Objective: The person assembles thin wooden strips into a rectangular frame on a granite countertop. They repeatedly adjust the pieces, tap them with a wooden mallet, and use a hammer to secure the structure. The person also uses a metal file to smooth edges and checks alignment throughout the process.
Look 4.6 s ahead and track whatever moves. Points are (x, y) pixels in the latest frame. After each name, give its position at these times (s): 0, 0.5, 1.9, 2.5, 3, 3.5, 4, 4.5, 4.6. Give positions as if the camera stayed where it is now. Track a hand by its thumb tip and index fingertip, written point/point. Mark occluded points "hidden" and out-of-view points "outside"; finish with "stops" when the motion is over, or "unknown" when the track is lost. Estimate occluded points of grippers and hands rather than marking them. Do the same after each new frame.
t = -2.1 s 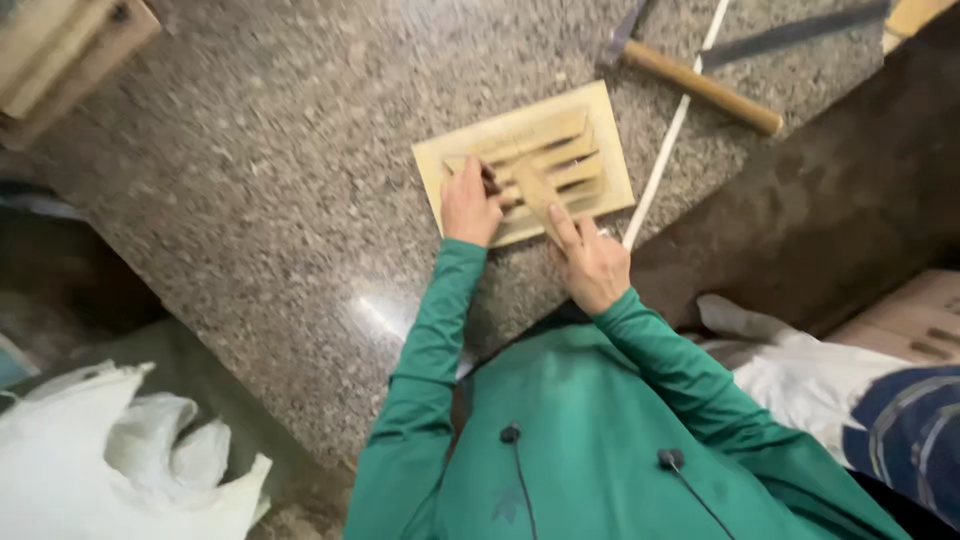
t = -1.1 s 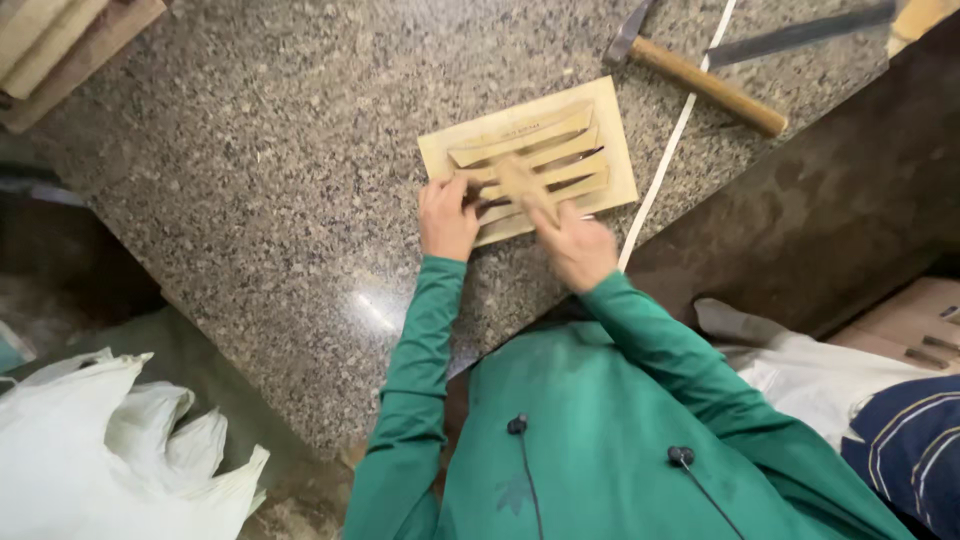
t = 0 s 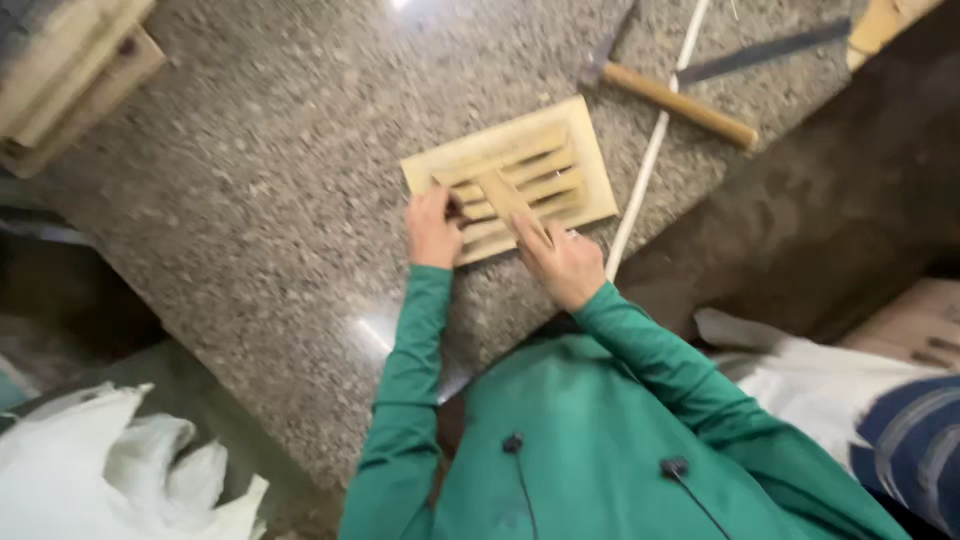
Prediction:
rectangular wooden die board with curved strips: (509, 183) (509, 177) (494, 173) (475, 175) (469, 178) (468, 172) (468, 173) (467, 170) (468, 179)
wooden mallet block: (511, 208) (635, 193) (618, 162) (615, 139) (558, 163) (590, 164) (519, 168) (482, 185) (481, 189)
left hand: (455, 211)/(451, 188) (529, 201)/(524, 186) (515, 195)/(503, 190) (507, 189)/(494, 187) (500, 182)/(485, 180) (499, 173)/(481, 178) (495, 176)/(480, 172) (442, 179)/(428, 163) (447, 180)/(431, 165)
right hand: (526, 247)/(510, 215) (630, 217)/(655, 188) (616, 186)/(632, 162) (615, 173)/(629, 151) (572, 174)/(589, 146) (594, 185)/(610, 152) (534, 202)/(535, 164) (512, 217)/(492, 184) (503, 221)/(483, 186)

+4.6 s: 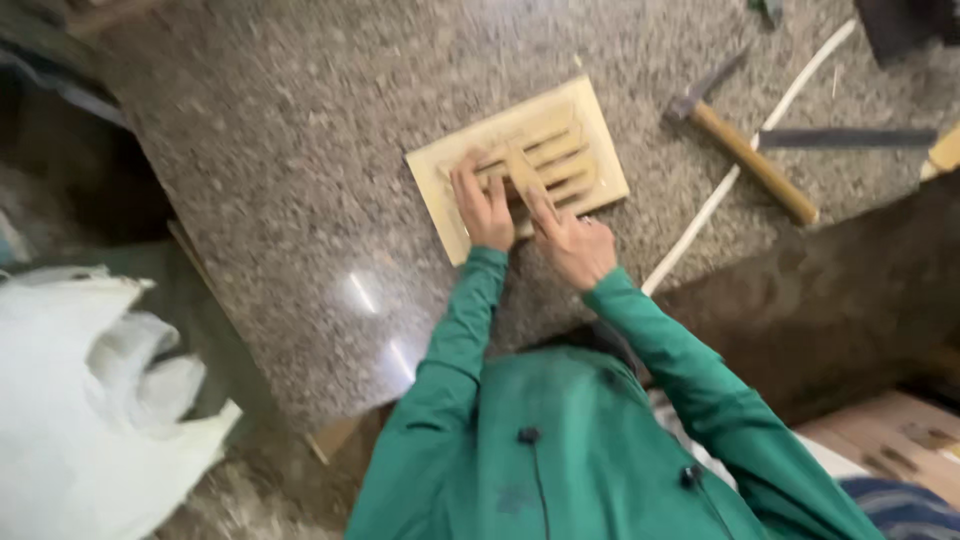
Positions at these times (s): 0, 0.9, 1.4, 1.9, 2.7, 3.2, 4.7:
rectangular wooden die board with curved strips: (519, 171) (523, 166) (521, 156) (519, 159) (508, 155) (501, 153) (511, 156)
wooden mallet block: (530, 185) (684, 154) (599, 149) (613, 145) (624, 111) (661, 104) (610, 226)
left hand: (498, 167)/(485, 147) (558, 178)/(546, 170) (547, 172)/(533, 166) (546, 172)/(535, 163) (538, 160)/(527, 157) (530, 155)/(517, 150) (525, 166)/(531, 148)
right hand: (541, 221)/(533, 182) (674, 188)/(717, 152) (601, 180)/(631, 147) (599, 187)/(615, 147) (615, 164)/(641, 117) (617, 157)/(633, 116) (613, 254)/(632, 215)

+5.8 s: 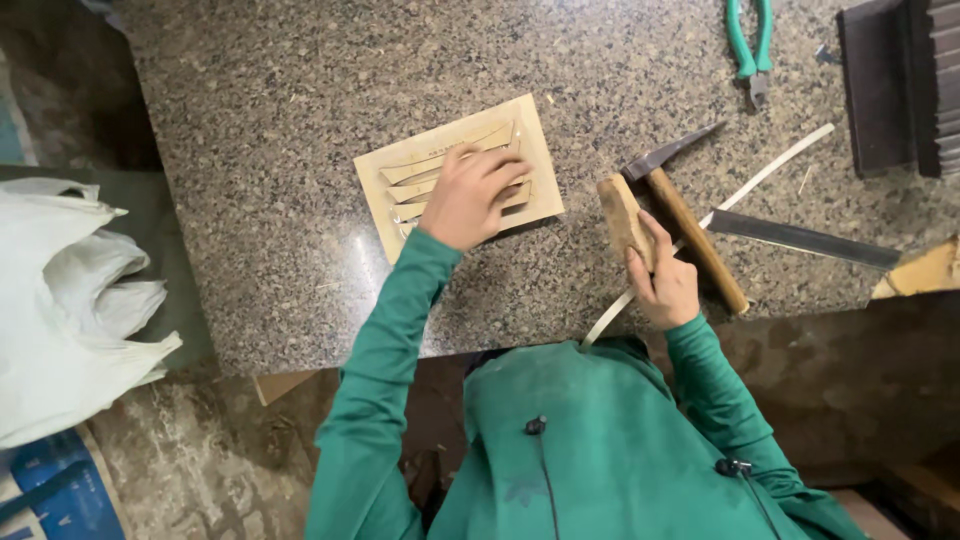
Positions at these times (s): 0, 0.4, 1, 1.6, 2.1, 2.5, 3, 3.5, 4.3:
wooden mallet block: (627, 224) (604, 210) (461, 256) (508, 243) (528, 182) (541, 192) (491, 180) (464, 169) (446, 176)
hammer with wooden handle: (686, 224) (686, 224) (686, 224) (718, 186) (646, 210) (583, 211) (514, 225) (435, 209) (414, 201)
left hand: (502, 184)/(511, 170) (434, 255)/(409, 240) (492, 258)/(443, 239) (518, 270)/(488, 244) (545, 210)/(507, 191) (543, 207)/(507, 192) (509, 204)/(474, 195) (486, 193)/(448, 190) (462, 198)/(426, 194)
right hand: (630, 252)/(647, 212) (610, 233)/(622, 202) (583, 249)/(592, 218) (723, 195)/(731, 176) (670, 224)/(690, 171) (613, 214)/(607, 176) (553, 213)/(543, 174) (526, 211)/(504, 176) (498, 203)/(478, 171)

